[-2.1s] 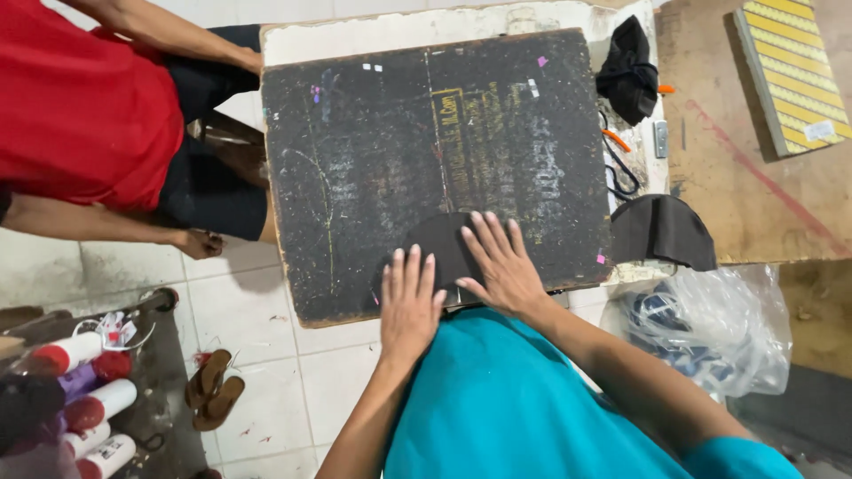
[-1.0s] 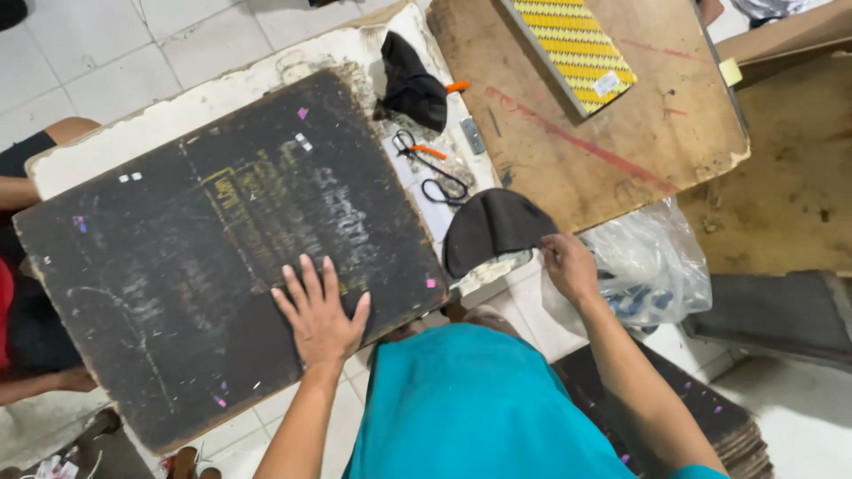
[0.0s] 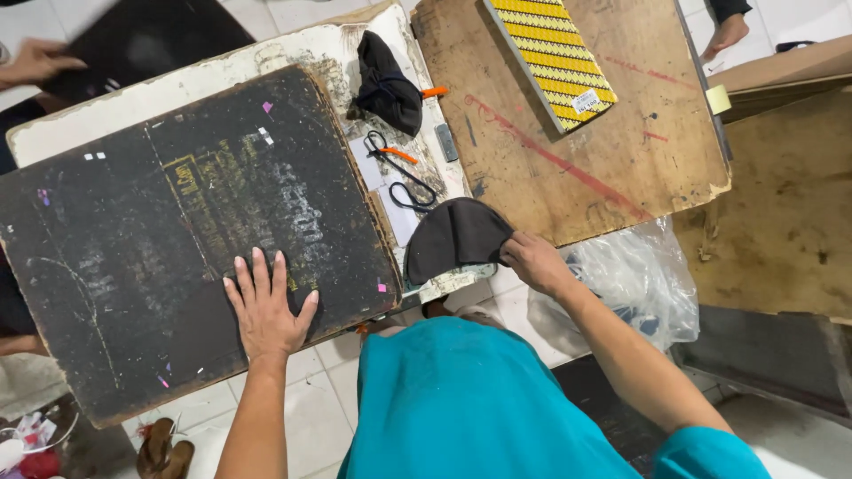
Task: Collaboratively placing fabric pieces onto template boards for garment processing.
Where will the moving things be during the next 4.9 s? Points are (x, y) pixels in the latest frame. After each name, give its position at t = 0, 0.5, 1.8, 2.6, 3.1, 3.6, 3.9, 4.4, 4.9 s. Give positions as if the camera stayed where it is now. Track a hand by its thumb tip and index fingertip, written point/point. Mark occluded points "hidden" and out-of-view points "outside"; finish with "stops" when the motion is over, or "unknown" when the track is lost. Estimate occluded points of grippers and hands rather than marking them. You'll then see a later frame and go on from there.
dark semicircular fabric piece: (455, 236) (461, 235) (165, 339) (139, 213) (126, 151) (155, 174) (159, 173) (103, 137) (158, 161)
left hand: (316, 294)/(280, 255) (316, 293)/(280, 254) (175, 349)/(152, 312) (85, 255)/(88, 246) (68, 205)/(61, 184) (91, 222)/(92, 212) (93, 222)/(92, 215) outside (83, 210)/(85, 203)
right hand: (501, 259)/(507, 254) (515, 248)/(516, 241) (159, 347)/(173, 340) (155, 171)/(163, 168) (182, 147)/(184, 142) (229, 184)/(230, 176) (231, 183)/(233, 177) (159, 111)/(165, 101) (235, 173)/(233, 167)

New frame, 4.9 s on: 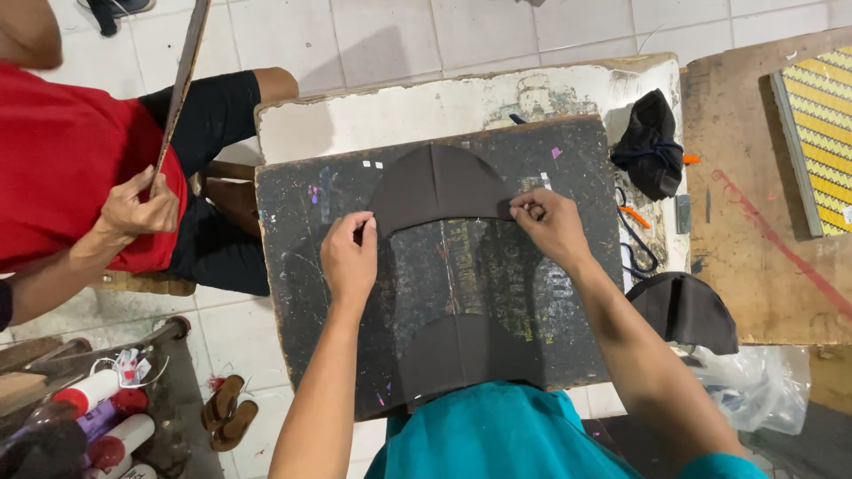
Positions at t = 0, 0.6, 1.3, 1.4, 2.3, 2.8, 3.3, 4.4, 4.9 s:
left hand: (369, 223)/(370, 216) (370, 233)/(372, 227) (374, 236)/(374, 230) (384, 231)/(386, 221) (424, 286)/(378, 245) (395, 317)/(352, 282) (339, 413)/(333, 418) (505, 435)/(488, 418) (506, 449)/(486, 436)
right hand: (517, 216)/(514, 208) (515, 221)/(511, 214) (513, 226)/(512, 216) (510, 231)/(512, 219) (434, 233)/(453, 174) (561, 332)/(566, 291) (722, 330)/(710, 315) (710, 354)/(725, 348) (742, 334)/(740, 327)

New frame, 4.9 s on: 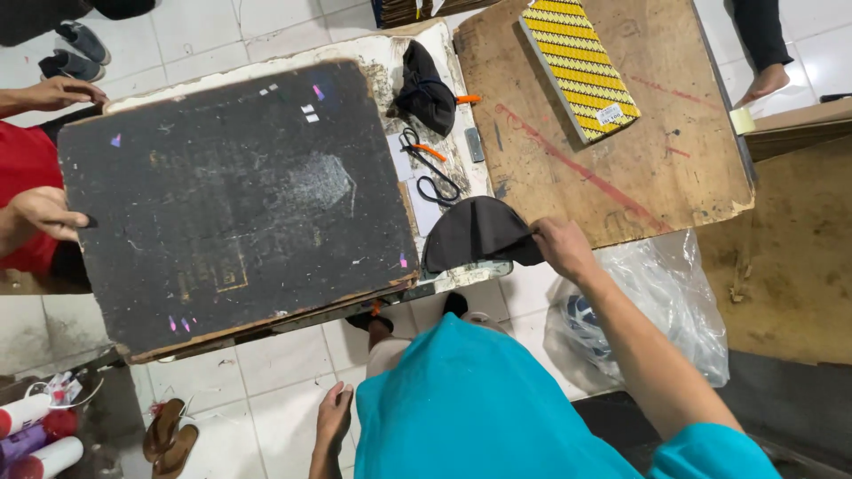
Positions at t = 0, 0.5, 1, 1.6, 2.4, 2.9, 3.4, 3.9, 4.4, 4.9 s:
dark semicircular fabric piece: (479, 232) (478, 235) (327, 327) (169, 306) (200, 276) (191, 209) (237, 237) (249, 264) (253, 270) (254, 272)
left hand: (348, 384)/(342, 382) (338, 358)/(332, 339) (343, 338)/(322, 282) (160, 312)/(167, 289) (184, 298)/(191, 293) (106, 237)/(113, 235) (186, 277)/(192, 275) (188, 305)/(194, 300) (195, 314)/(201, 309) (193, 315)/(199, 311)
right hand: (537, 238)/(533, 232) (497, 196)/(489, 195) (323, 343)/(331, 324) (144, 317)/(155, 306) (195, 262)/(205, 256) (251, 192)/(255, 189) (286, 243)/(292, 241) (315, 283)/(318, 275) (316, 290)/(318, 285) (317, 293)/(320, 287)

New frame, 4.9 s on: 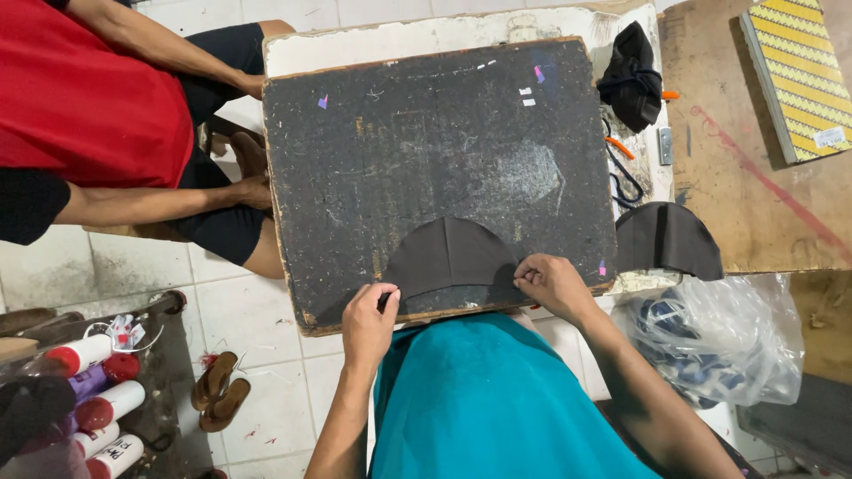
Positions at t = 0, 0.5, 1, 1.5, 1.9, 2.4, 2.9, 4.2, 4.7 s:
left hand: (394, 295)/(396, 290) (405, 291)/(399, 290) (433, 309)/(404, 268) (490, 264)/(456, 220) (529, 272)/(486, 209) (535, 273)/(493, 209) (536, 267)/(492, 206) (535, 273)/(493, 210) (538, 274)/(494, 210)
right hand: (519, 285)/(517, 279) (502, 279)/(506, 270) (435, 276)/(433, 223) (590, 291)/(601, 252) (664, 268)/(665, 253) (718, 263)/(715, 253) (698, 280)/(710, 273) (694, 277)/(698, 274) (722, 261)/(721, 258)

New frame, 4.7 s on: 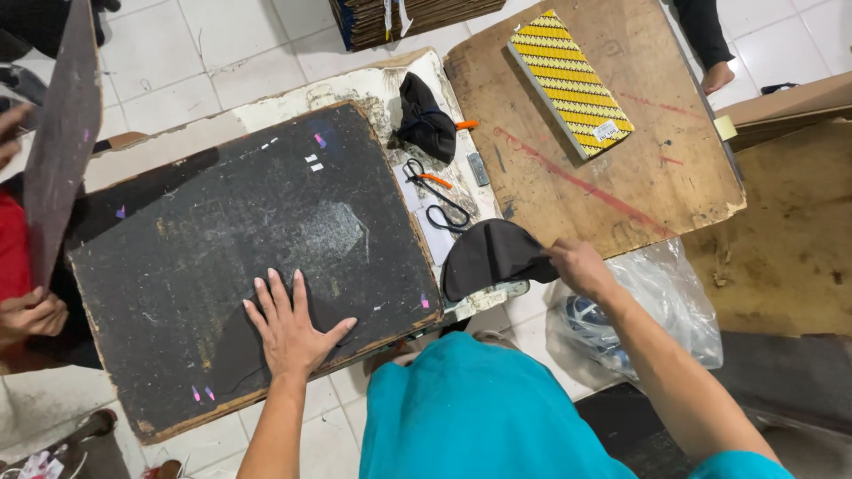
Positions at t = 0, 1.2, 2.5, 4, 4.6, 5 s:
dark semicircular fabric piece: (494, 253) (168, 340) (182, 188) (219, 191) stops
left hand: (355, 323)/(296, 273) (230, 326)/(229, 312) (96, 214)/(102, 192) (159, 233)/(161, 228) (223, 249)/(181, 219) (206, 260)/(154, 238)
right hand: (550, 262)/(548, 260) (178, 346)/(207, 343) (256, 154)/(258, 156) (292, 199)/(288, 194) (194, 214)/(177, 174) (222, 264)/(205, 231)

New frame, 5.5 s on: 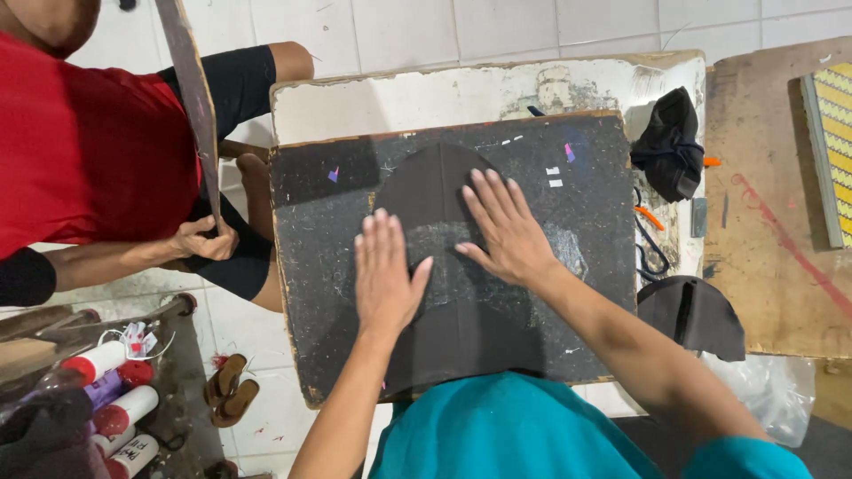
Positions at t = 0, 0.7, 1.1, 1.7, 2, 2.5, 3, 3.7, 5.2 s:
dark semicircular fabric piece: (688, 315) (688, 315) (688, 315) (688, 315) (688, 315) (686, 319) (684, 318) (694, 327) outside
left hand: (430, 260)/(395, 220) (476, 183)/(445, 135) (551, 262)/(552, 214) (481, 417)/(481, 391) (602, 454)/(596, 426) (644, 475)/(633, 445) outside/(648, 456) outside/(666, 462) (530, 469)/(528, 454)
right hand: (456, 250)/(464, 189) (518, 305)/(534, 257) (608, 417)/(620, 390) (712, 351)/(703, 342) (732, 341)/(726, 334) (715, 361)/(734, 351) (728, 358)/(725, 354) (750, 349)/(744, 338) outside

